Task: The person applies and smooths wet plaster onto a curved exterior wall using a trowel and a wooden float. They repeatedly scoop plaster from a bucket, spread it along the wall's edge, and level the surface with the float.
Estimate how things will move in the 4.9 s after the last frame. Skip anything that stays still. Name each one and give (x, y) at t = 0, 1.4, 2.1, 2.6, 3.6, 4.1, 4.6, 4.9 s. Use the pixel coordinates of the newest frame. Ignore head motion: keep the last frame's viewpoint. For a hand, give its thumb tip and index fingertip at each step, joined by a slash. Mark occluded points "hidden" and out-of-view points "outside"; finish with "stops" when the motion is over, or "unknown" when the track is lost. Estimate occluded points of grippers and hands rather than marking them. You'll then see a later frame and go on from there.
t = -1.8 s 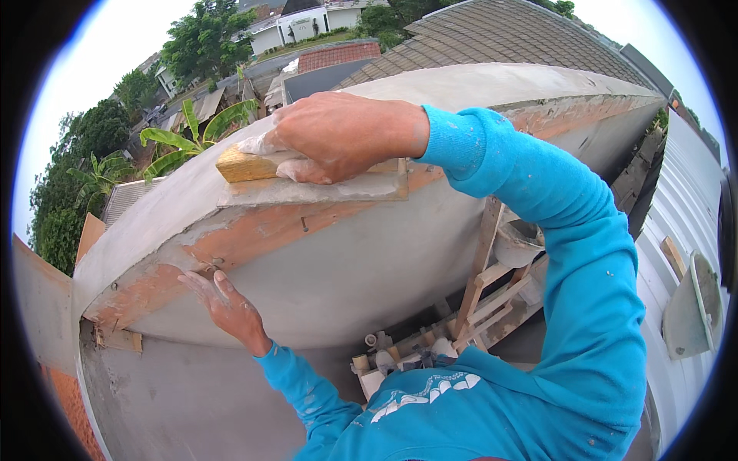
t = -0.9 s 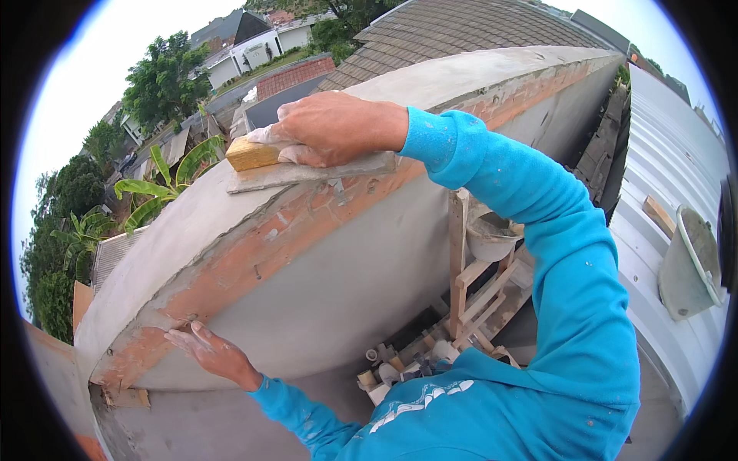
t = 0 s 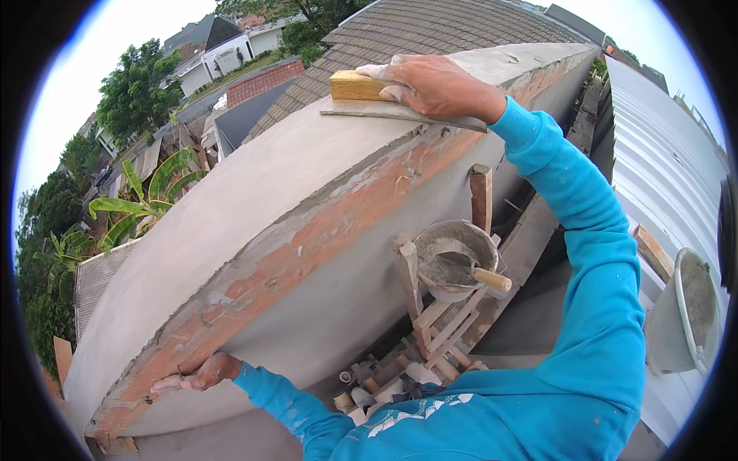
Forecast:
wooden plastering float: (394, 101) (481, 68) (411, 94) (348, 99) (365, 116) (364, 121) (152, 330) (337, 122)
left hand: (186, 388)/(153, 383) (181, 368)/(155, 370) (184, 375)/(159, 378) (189, 371)/(158, 375) (188, 362)/(158, 363) (188, 363)/(157, 362) stops
right hand: (396, 88)/(394, 75) (472, 64)/(473, 50) (414, 82)/(419, 65) (344, 95)/(342, 74) (344, 108)/(350, 84) (343, 114)/(347, 88) (138, 319)/(126, 293) (313, 118)/(319, 93)

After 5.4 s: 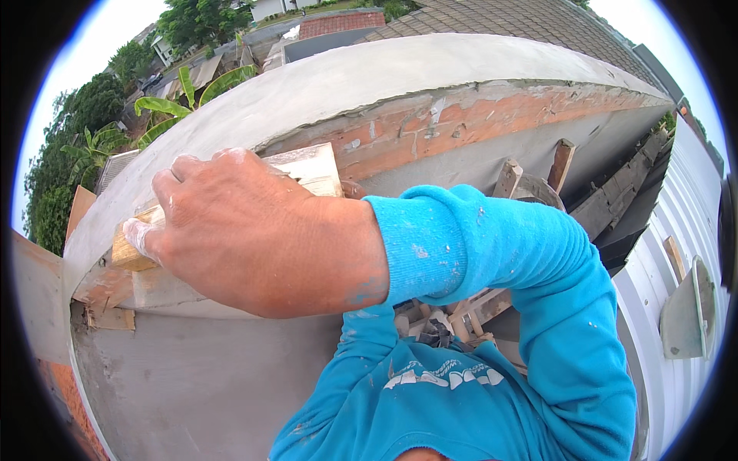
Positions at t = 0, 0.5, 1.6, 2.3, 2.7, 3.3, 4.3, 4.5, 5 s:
wooden plastering float: (231, 202) (505, 276) (544, 272) (527, 201) (516, 204) (519, 204) (572, 214) (600, 206) (614, 104)
right hand: (210, 232)/(179, 210) (520, 267)/(511, 252) (556, 285)/(546, 272) (537, 194)/(528, 190) (527, 196)/(519, 196) (529, 199)/(520, 195) (590, 219)/(576, 205) (619, 209)/(604, 192) (634, 107)/(621, 88)

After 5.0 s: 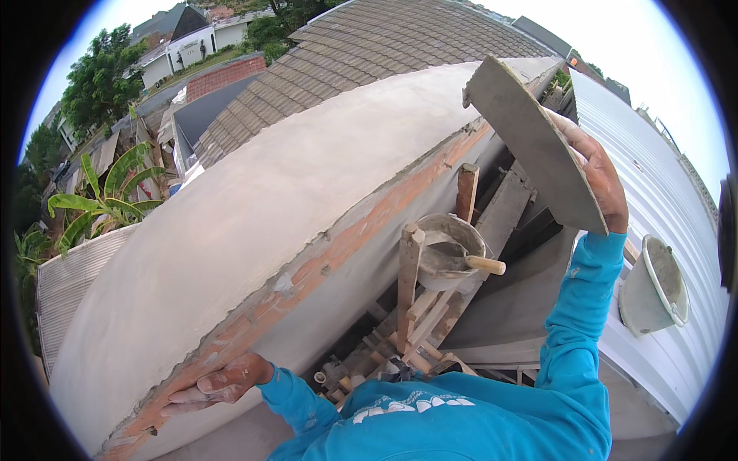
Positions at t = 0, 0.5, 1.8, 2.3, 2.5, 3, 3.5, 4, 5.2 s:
wooden plastering float: (536, 144) (494, 155) (478, 89) (371, 153) (396, 116) (465, 78) (331, 184) (471, 75) (459, 108)
left hand: (204, 381)/(165, 392) (214, 381)/(170, 392) (207, 355)/(170, 394) (205, 386)/(165, 392) (207, 380)/(166, 390) (206, 387)/(165, 397) (202, 373)/(166, 391) (208, 375)/(168, 394) (208, 387)/(167, 395)
right hand: (570, 149)/(543, 113) (515, 169)/(500, 116) (476, 90)/(472, 60) (385, 145)/(379, 102) (408, 111)/(396, 75) (465, 78)/(469, 64) (336, 169)/(329, 135) (477, 74)/(482, 65) (463, 108)/(463, 86)

